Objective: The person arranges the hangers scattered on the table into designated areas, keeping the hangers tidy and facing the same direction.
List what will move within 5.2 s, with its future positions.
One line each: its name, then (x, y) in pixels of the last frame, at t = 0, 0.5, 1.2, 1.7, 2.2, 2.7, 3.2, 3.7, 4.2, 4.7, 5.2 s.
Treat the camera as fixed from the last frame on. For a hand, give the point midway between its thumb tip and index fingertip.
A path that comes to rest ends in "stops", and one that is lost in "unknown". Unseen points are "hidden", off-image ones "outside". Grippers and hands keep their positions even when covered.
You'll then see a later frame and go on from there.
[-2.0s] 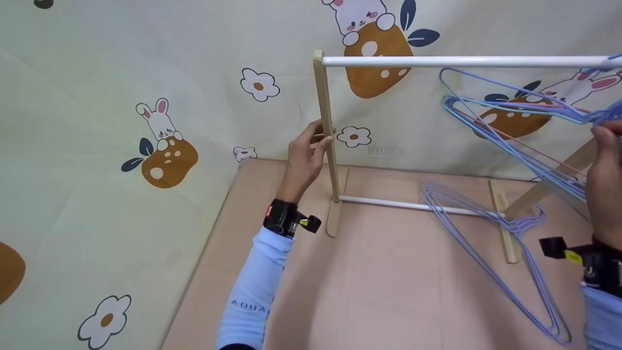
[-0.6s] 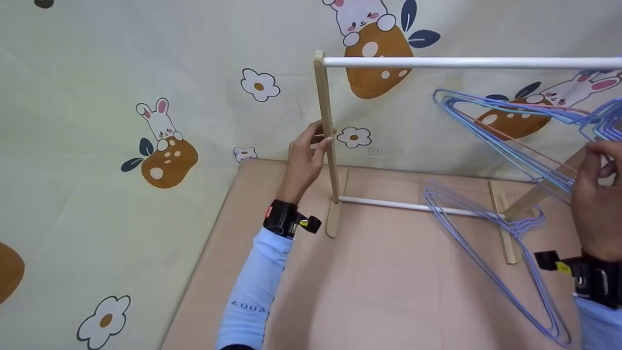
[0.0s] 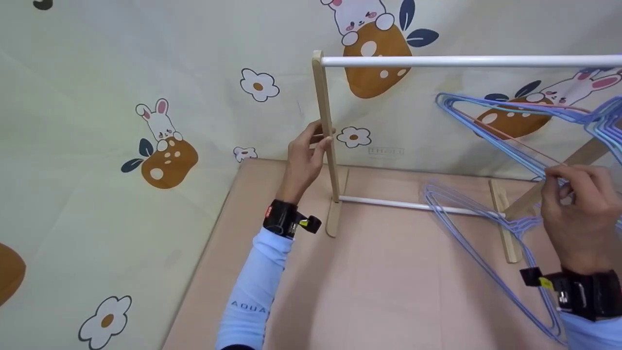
blue wire hanger: hidden hidden hidden (507, 249) (508, 249) (509, 249) (512, 248) (514, 247) (519, 246) (526, 245) (533, 246)
right hand: (549, 174) (497, 208) (506, 224) (515, 236) (514, 242) (520, 239) (526, 237) (528, 235) (534, 235) (544, 236) (549, 238)

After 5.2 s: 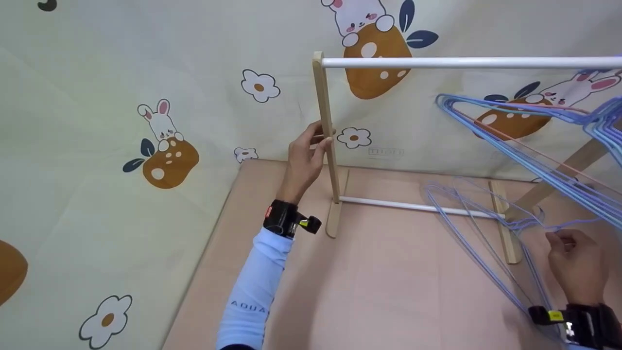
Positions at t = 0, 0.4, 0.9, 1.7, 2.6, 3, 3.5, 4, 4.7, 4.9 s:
blue wire hanger: (533, 247) (539, 248) (533, 247) (519, 240) (504, 230) (504, 218) (518, 201) (533, 185) (562, 153) (566, 145)
right hand: (549, 239) (555, 240) (547, 238) (530, 232) (518, 219) (521, 206) (536, 189) (553, 171) (595, 141) (599, 132)

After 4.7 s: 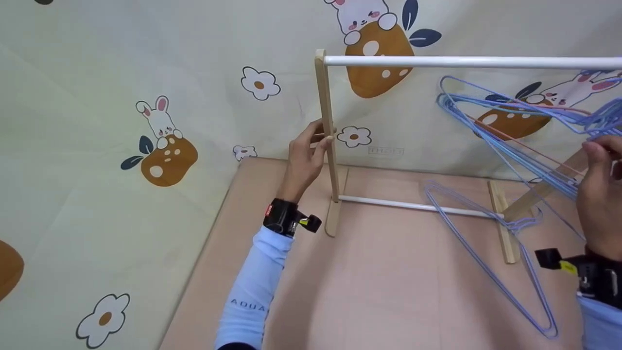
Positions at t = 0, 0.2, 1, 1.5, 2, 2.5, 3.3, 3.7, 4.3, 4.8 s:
right hand: (596, 142) (601, 133) (588, 127) (583, 131) (580, 148) (518, 179) (501, 211) (511, 233) (511, 243) (512, 243)

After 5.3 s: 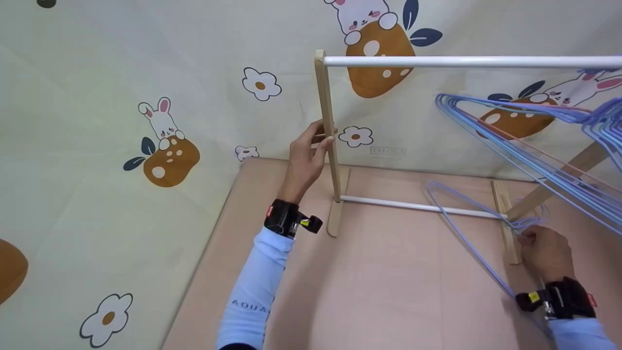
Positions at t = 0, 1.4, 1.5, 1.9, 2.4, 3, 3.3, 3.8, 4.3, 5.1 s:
blue wire hanger: (508, 248) (516, 243) (517, 243) (522, 243) (525, 244) (527, 246) (523, 246) (510, 241) (497, 235) (492, 221)
right hand: (516, 242) (531, 236) (532, 236) (538, 237) (539, 241) (538, 243) (532, 242) (516, 234) (505, 224) (505, 209)

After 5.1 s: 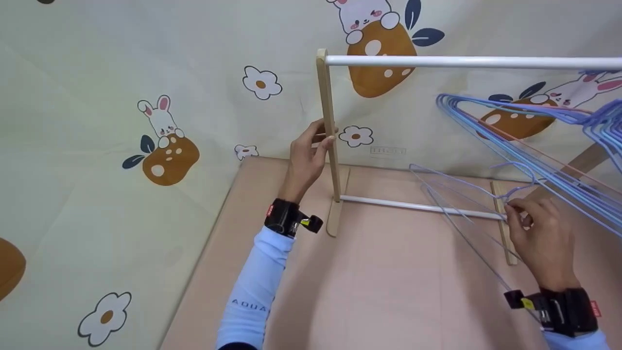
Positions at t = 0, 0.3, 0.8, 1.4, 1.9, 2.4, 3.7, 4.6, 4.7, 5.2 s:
blue wire hanger: (492, 222) (496, 212) (498, 205) (508, 196) (523, 187) (536, 177) (563, 152) (552, 159) (557, 162) (557, 162)
right hand: (505, 210) (509, 204) (515, 196) (529, 183) (543, 171) (562, 161) (594, 132) (581, 148) (576, 152) (513, 180)

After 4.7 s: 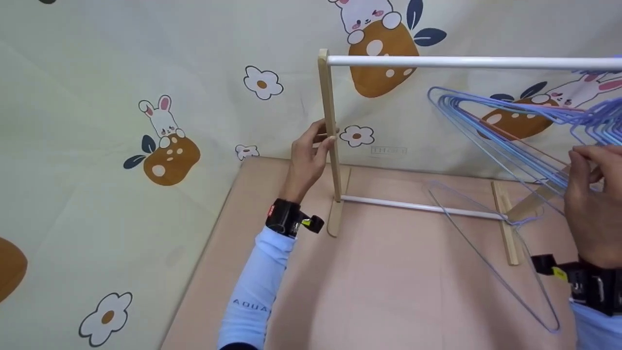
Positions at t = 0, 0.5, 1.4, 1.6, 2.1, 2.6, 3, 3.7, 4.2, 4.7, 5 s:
blue wire hanger: (505, 250) (505, 250) (505, 250) (505, 250) (505, 250) (506, 249) (507, 250) (515, 248) (523, 248) stops
right hand: (578, 152) (515, 180) (512, 211) (521, 216) (521, 228) (513, 234) (514, 236) (526, 235) (534, 240) stops

